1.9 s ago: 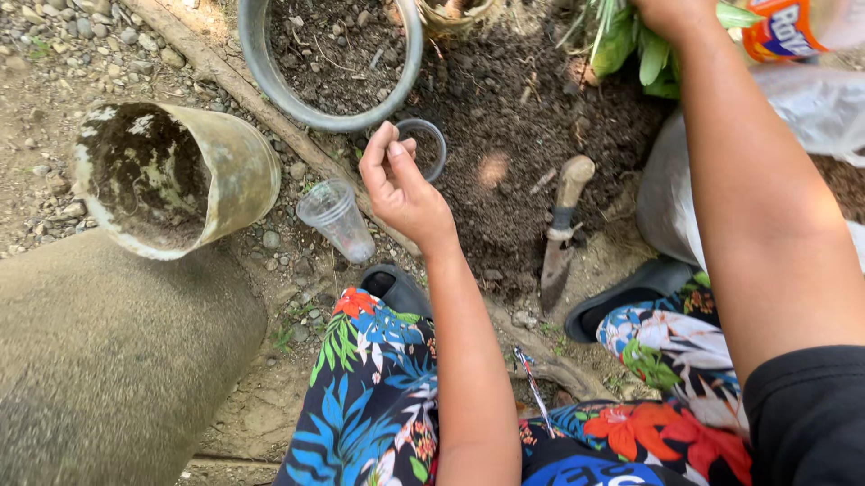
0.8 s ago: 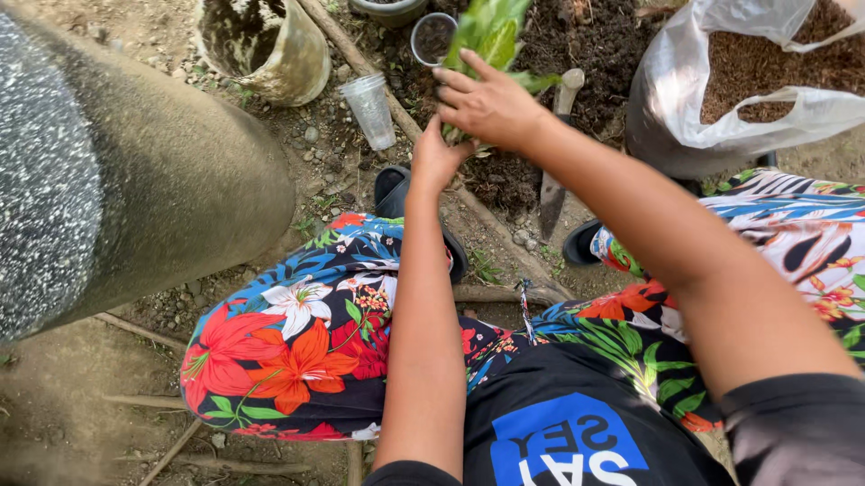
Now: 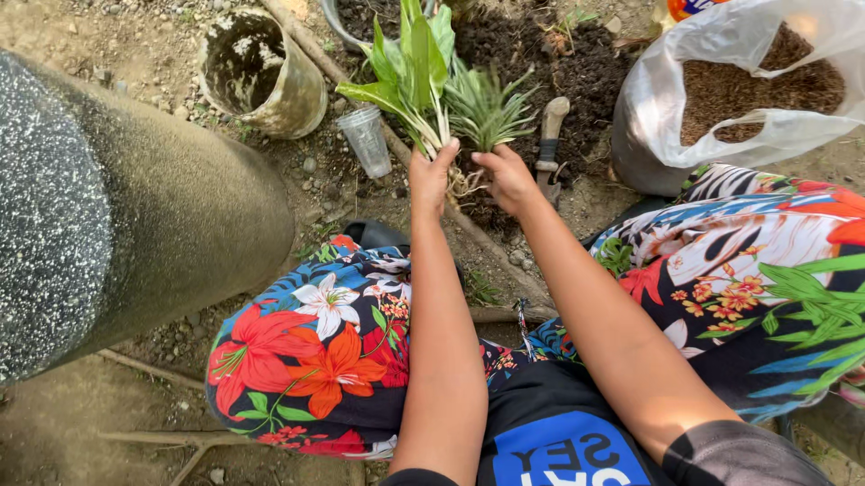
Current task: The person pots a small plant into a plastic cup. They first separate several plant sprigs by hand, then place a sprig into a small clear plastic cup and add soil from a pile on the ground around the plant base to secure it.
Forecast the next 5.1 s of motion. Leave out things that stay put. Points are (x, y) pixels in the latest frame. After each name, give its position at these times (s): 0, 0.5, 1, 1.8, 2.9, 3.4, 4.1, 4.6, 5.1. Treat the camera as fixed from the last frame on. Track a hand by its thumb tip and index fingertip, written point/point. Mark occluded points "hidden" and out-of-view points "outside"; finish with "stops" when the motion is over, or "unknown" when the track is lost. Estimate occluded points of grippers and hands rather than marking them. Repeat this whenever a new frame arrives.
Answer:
broad-leaved green plant cutting: (412, 78) (300, 114) (320, 138) stops
small striped spider plant sprig: (476, 113) (483, 112) (480, 98) (494, 84) (486, 110) (493, 113) (480, 124) (458, 129) (496, 124)
bushy green spider plant sprig: (500, 115) (511, 101) (555, 83) (564, 117) stops
left hand: (454, 142)/(443, 129) (344, 174)/(320, 170) (379, 144)/(333, 141) (463, 124)/(461, 116) (486, 138)/(485, 134) (485, 143)/(487, 138) (485, 151)/(483, 143) (480, 154)/(476, 146) (487, 161)/(481, 143)
right hand: (476, 156)/(476, 147) (496, 150)/(498, 142) (550, 129)/(580, 107) (497, 122)/(498, 115) (505, 141)/(501, 133) (496, 144)/(494, 142) (497, 151)/(494, 147) stops

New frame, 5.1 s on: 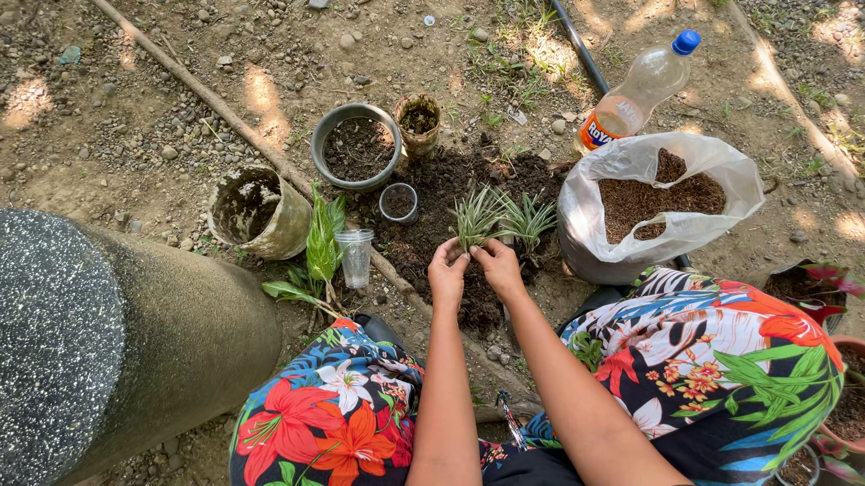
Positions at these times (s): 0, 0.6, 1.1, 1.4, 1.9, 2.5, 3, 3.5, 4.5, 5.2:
small striped spider plant sprig: (472, 223) (471, 219) (465, 216) (456, 221) (440, 221) (451, 220) (460, 215) (459, 210) (456, 216) (463, 209)
left hand: (467, 253)/(460, 239) (463, 250)/(465, 242) (467, 246)/(465, 237) (463, 243)/(460, 239) (452, 242)/(449, 237) (462, 241)/(459, 233) stops

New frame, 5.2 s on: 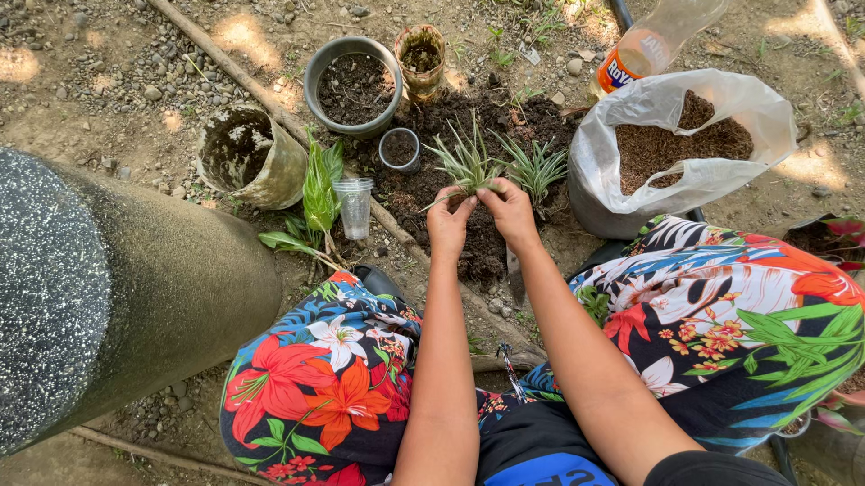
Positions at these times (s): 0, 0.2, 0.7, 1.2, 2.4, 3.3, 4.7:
small striped spider plant sprig: (469, 167) (473, 165) (462, 171) (445, 174) (482, 158) (401, 147) (416, 159)
left hand: (473, 197)/(467, 189) (471, 195)/(467, 187) (470, 192)/(465, 184) (463, 189)/(462, 183) (485, 186)/(478, 170) (406, 159)/(400, 148) (410, 172)/(406, 162)
right hand: (480, 192)/(478, 188) (485, 187)/(482, 185) (481, 191)/(477, 187) (476, 192)/(474, 187) (482, 185)/(480, 177) (412, 162)/(413, 156) (437, 215)/(442, 185)

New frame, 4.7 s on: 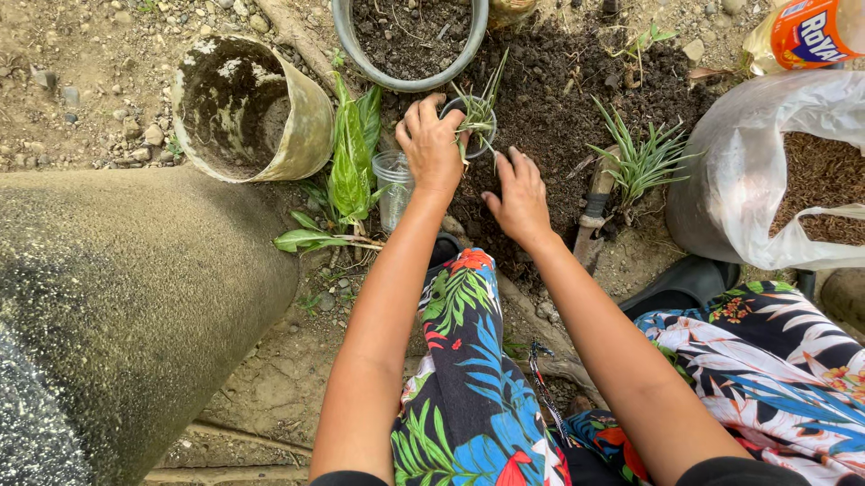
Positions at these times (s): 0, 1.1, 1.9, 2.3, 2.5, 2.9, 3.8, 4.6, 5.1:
small striped spider plant sprig: (476, 116) (458, 107) (489, 110) (448, 94) (425, 91) (420, 94) (421, 94) stops
left hand: (463, 134)/(461, 120) (459, 125)/(449, 111) (485, 136)/(476, 110) (457, 115)/(450, 102) (439, 106)/(430, 96) (432, 108)/(427, 99) (433, 107)/(428, 99) (435, 110)/(428, 101) (437, 114)/(432, 104)
right hand: (488, 195)/(502, 153) (538, 147)/(529, 143) (512, 138)/(501, 134) (520, 119)/(510, 106) (494, 114)/(493, 86) (474, 115)/(472, 89) (478, 101)/(474, 89) (472, 104)/(476, 99) (518, 85)/(522, 70)

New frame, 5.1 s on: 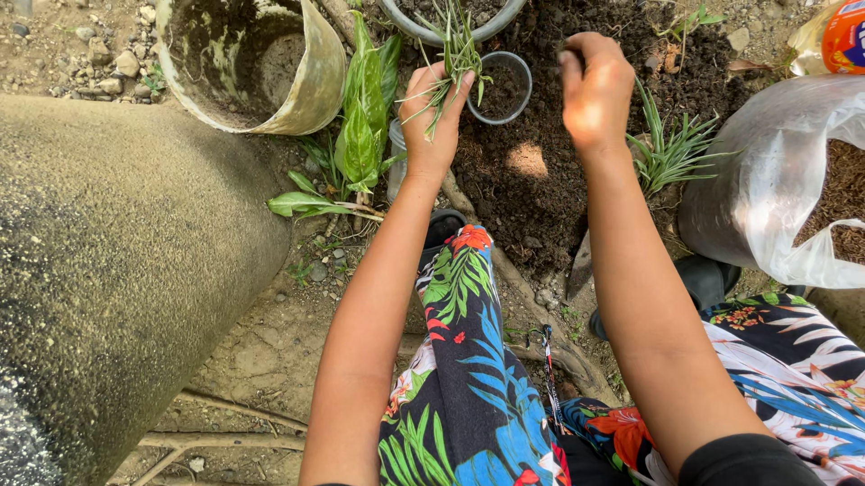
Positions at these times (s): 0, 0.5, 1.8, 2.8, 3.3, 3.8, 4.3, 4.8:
small striped spider plant sprig: (458, 57) (459, 55) (446, 57) (449, 59) (466, 67) (496, 78) (491, 95) (496, 104)
left hand: (469, 76)/(464, 63) (471, 78)/(466, 67) (459, 74)/(454, 62) (459, 75)/(455, 66) (471, 83)/(468, 67) (485, 97)/(487, 74) (479, 109)/(489, 84) (478, 113)/(491, 89)
right hand: (562, 57)/(570, 40) (492, 101)/(500, 75) (500, 92)/(490, 73) (473, 129)/(485, 103) (489, 123)/(502, 79) (490, 135)/(506, 97) (524, 148)/(549, 114) (499, 204)/(540, 149)

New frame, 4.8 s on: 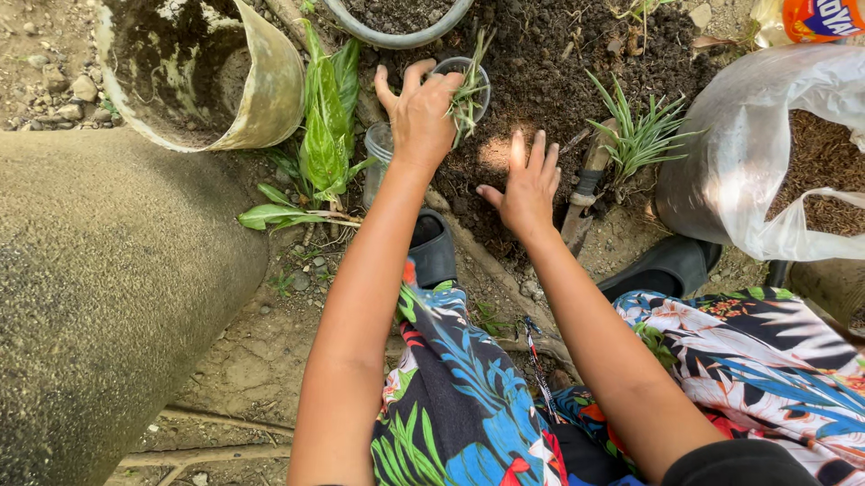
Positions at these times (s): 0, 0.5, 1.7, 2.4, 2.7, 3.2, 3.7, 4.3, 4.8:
small striped spider plant sprig: (466, 92) (457, 89) (473, 109) (457, 88) (456, 72) (467, 91) (455, 76) (458, 88) (450, 71)
left hand: (451, 103)/(460, 77) (457, 124)/(441, 72) (446, 112)/(467, 94) (456, 92)/(452, 82) (458, 98)/(451, 59) (464, 107)/(461, 66) (459, 94)/(449, 64) (466, 113)/(447, 63) (458, 85)/(443, 70)
right hand: (482, 192)/(517, 133) (505, 179)/(505, 152) (488, 81)/(460, 34) (509, 99)/(507, 90) (515, 138)/(509, 101) (539, 122)/(550, 88) (470, 180)/(471, 136) (502, 141)/(507, 120) (490, 127)/(491, 99)

